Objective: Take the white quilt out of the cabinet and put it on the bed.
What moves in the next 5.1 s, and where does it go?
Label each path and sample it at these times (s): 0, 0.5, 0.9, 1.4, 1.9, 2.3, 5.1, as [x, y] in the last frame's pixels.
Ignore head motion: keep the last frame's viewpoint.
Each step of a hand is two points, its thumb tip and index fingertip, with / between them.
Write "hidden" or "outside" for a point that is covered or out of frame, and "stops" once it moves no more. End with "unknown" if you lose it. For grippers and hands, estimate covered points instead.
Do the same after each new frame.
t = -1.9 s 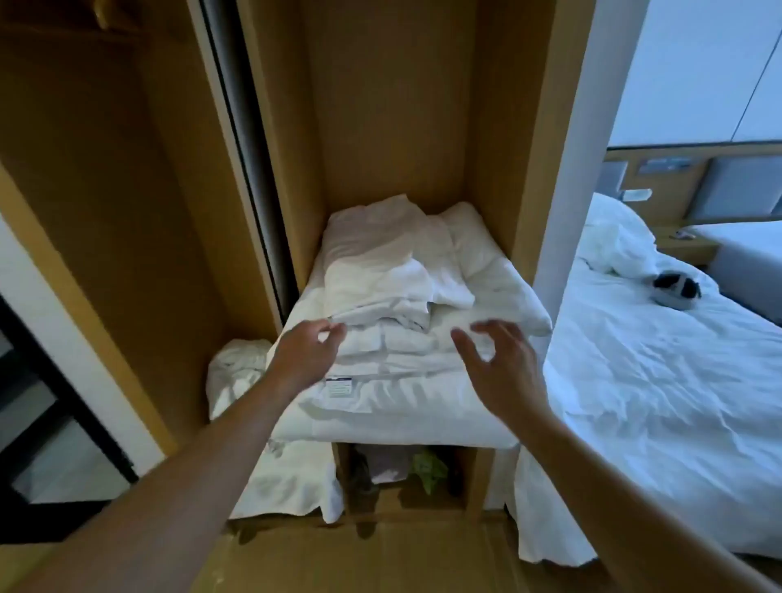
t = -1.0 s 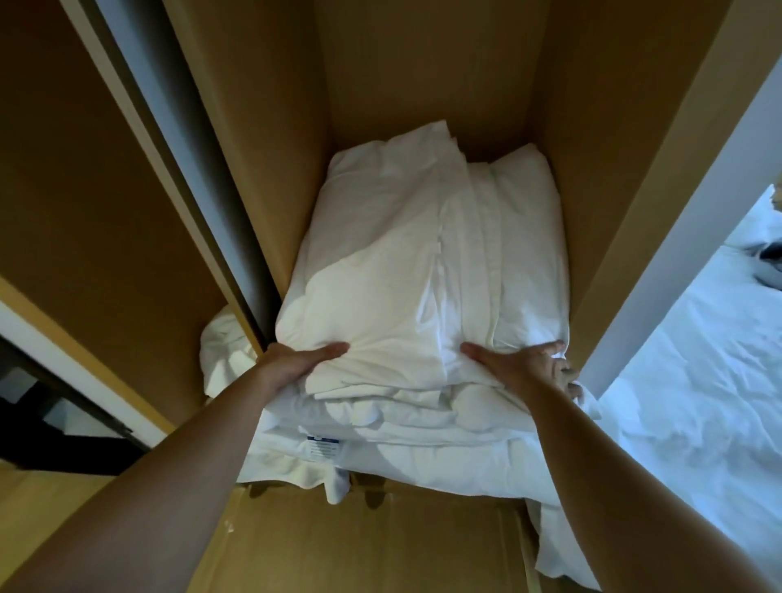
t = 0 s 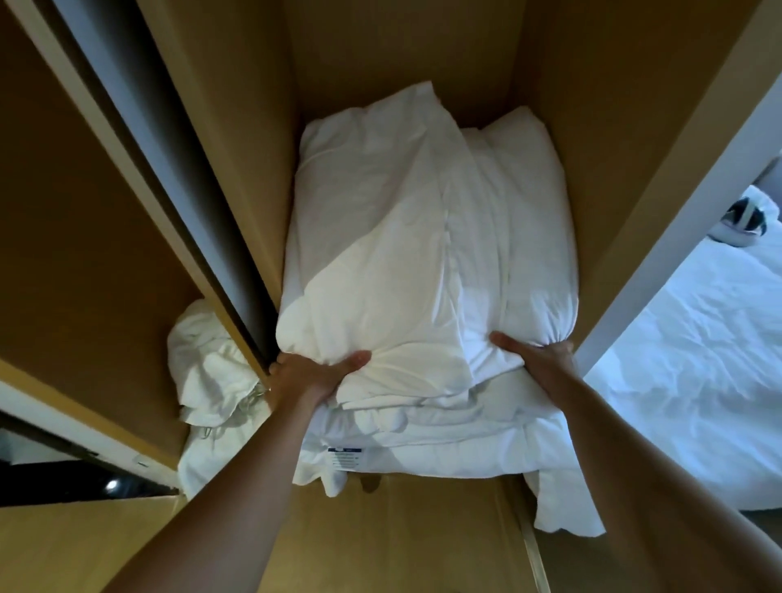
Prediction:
white folded quilt with label: [440, 403] [455, 413] [463, 414] [474, 413] [403, 492] [390, 489] hidden
thin white quilt cover: [391, 245] [399, 248] [396, 252] [402, 244] [371, 277] [375, 273] hidden
left hand: [369, 352]/[278, 358] [367, 352]/[301, 350] [362, 351]/[283, 355] [389, 341]/[318, 342] [338, 385]/[294, 353] [337, 389]/[314, 365] unknown
right hand: [496, 332]/[556, 344] [503, 333]/[535, 343] [503, 335]/[550, 340] [500, 335]/[538, 339] [496, 397]/[513, 400] [483, 407]/[510, 405] unknown

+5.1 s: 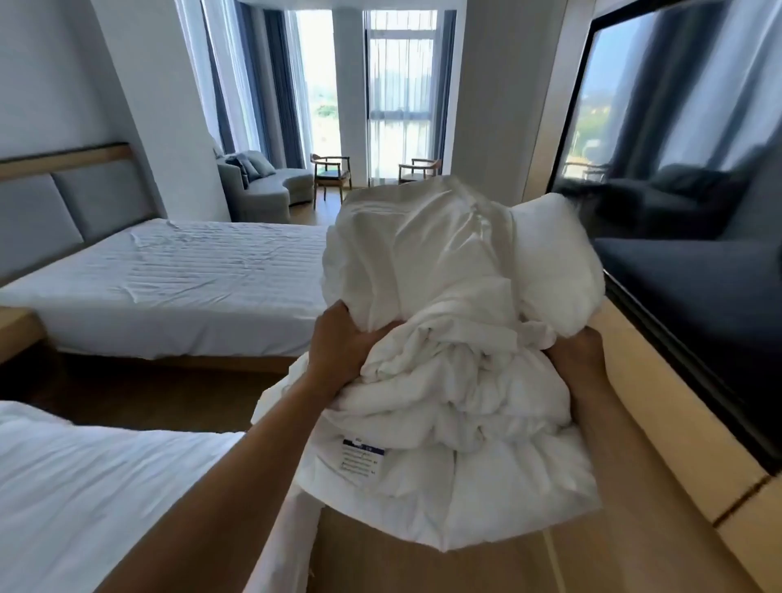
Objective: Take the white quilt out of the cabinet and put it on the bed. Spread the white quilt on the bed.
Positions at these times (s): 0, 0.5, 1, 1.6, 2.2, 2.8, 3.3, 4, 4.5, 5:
white folded quilt with label: hidden [400, 282] [359, 244] [305, 251] [313, 272] [261, 256] stops
thin white quilt cover: hidden [369, 183] [335, 163] [283, 181] [275, 220] [278, 217] [293, 207] [311, 188] [336, 173] [368, 166]

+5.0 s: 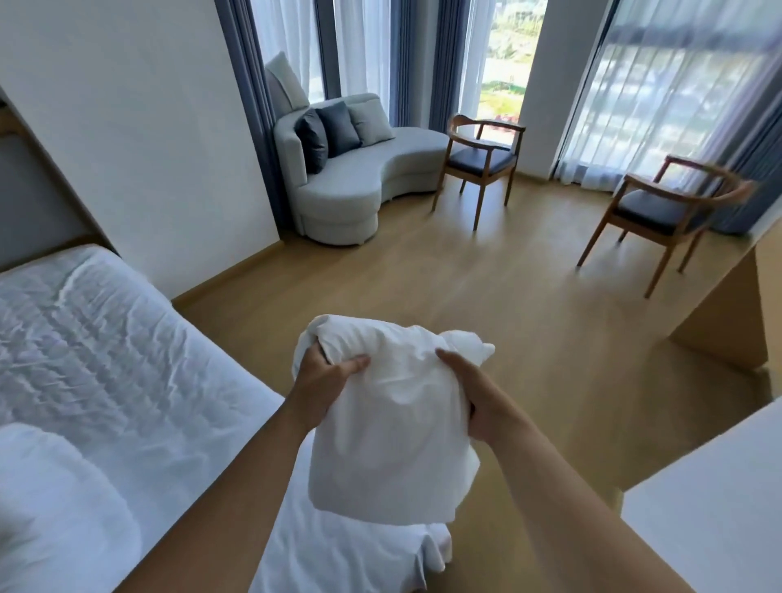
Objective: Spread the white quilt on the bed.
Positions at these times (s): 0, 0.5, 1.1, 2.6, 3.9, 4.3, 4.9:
thin white quilt cover: [391, 416] [428, 319] [411, 230] [103, 199] outside outside outside
left hand: [370, 360]/[353, 339] [423, 264]/[407, 255] [413, 176]/[391, 185] [80, 159]/[68, 156] outside outside outside
right hand: [429, 354]/[422, 359] [464, 278]/[457, 276] [411, 187]/[411, 188] [82, 168]/[81, 171] outside outside outside

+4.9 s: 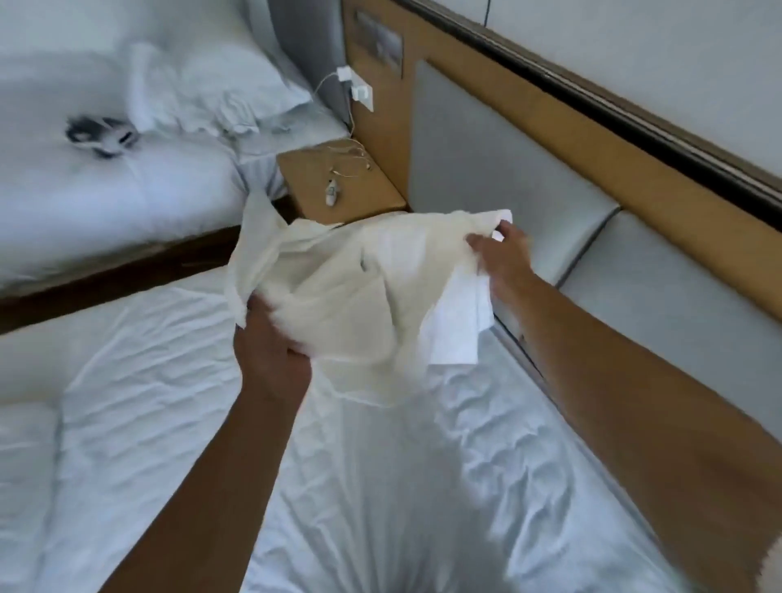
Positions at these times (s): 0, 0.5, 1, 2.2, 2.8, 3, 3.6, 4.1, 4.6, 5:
thin white quilt cover: [367, 293] [348, 385] [359, 387] [406, 439] [399, 436] [399, 436] [368, 378] [375, 384] [380, 395] [380, 384]
left hand: [268, 296]/[279, 281] [419, 431]/[431, 428] [333, 464]/[321, 485] [387, 560]/[379, 572] [368, 484]/[335, 452] [377, 389]/[357, 357] [312, 289]/[300, 254] [342, 381]/[319, 386] [310, 424]/[296, 430] [313, 422]/[298, 429]
right hand: [468, 245]/[473, 233] [412, 425]/[413, 430] [445, 418]/[449, 423] [582, 543]/[569, 558] [480, 487]/[509, 482] [408, 428]/[428, 402] [395, 424]/[421, 386] [393, 424]/[418, 388] [420, 324]/[423, 324] [420, 337]/[460, 341]

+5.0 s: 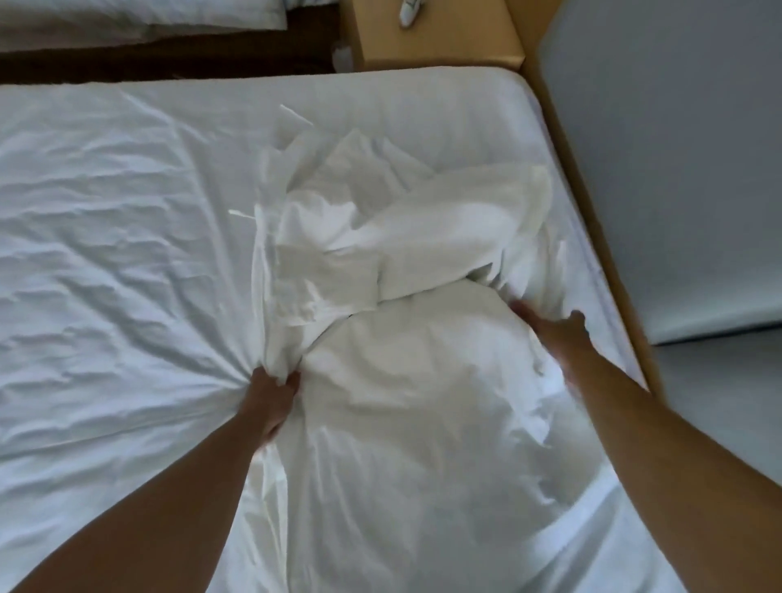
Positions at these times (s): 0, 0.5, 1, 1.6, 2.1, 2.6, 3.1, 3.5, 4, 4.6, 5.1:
thin white quilt cover: [409, 342] [404, 374] [442, 417] [455, 455] [442, 422] [503, 410] [465, 390] [443, 341] [437, 328] [438, 349] [498, 446]
left hand: [297, 372]/[273, 372] [316, 397]/[271, 395] outside [402, 588]/[390, 550] [526, 329]/[546, 250] [531, 162]/[536, 105] [430, 203]/[434, 164] [423, 316]/[424, 275] [409, 234]/[379, 165] [346, 378]/[343, 374] [462, 441]/[460, 432]
right hand: [507, 302]/[559, 320] [549, 463]/[566, 479] outside/[450, 562] outside [534, 477]/[604, 417] outside [594, 557]/[647, 526] [475, 428]/[519, 399] [470, 417]/[515, 385] [472, 420]/[530, 390] [453, 481]/[453, 487]

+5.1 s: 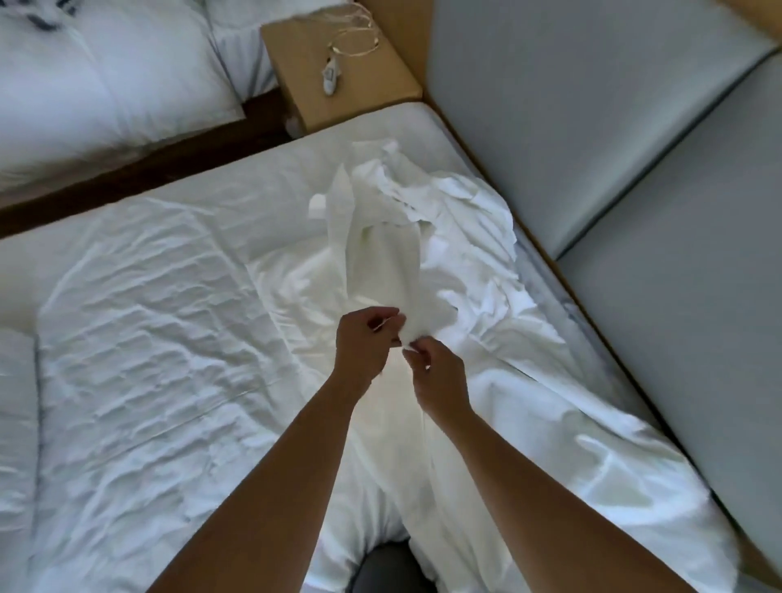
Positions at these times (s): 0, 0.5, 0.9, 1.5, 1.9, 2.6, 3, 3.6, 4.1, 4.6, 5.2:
thin white quilt cover: [434, 330] [442, 367] [463, 388] [485, 383] [479, 370] [454, 365] [422, 335] [413, 335] [433, 351] [443, 360] [475, 330]
left hand: [399, 320]/[398, 317] [387, 285]/[391, 291] [369, 327]/[373, 305] [416, 245]/[416, 236] [389, 189]/[395, 190] [526, 200]/[535, 191] [360, 373]/[357, 340] [377, 306]/[370, 311] [369, 305]/[377, 270] [421, 157]/[446, 177] [442, 21]/outside
right hand: [408, 351]/[410, 356] [507, 296]/[521, 317] [593, 216]/[610, 237] [733, 203]/[763, 235] outside/[781, 267] [458, 251]/[486, 246] [408, 352]/[417, 335] [382, 331]/[412, 311] [519, 229]/[528, 247] [492, 244]/[541, 270] [606, 346]/[607, 360]

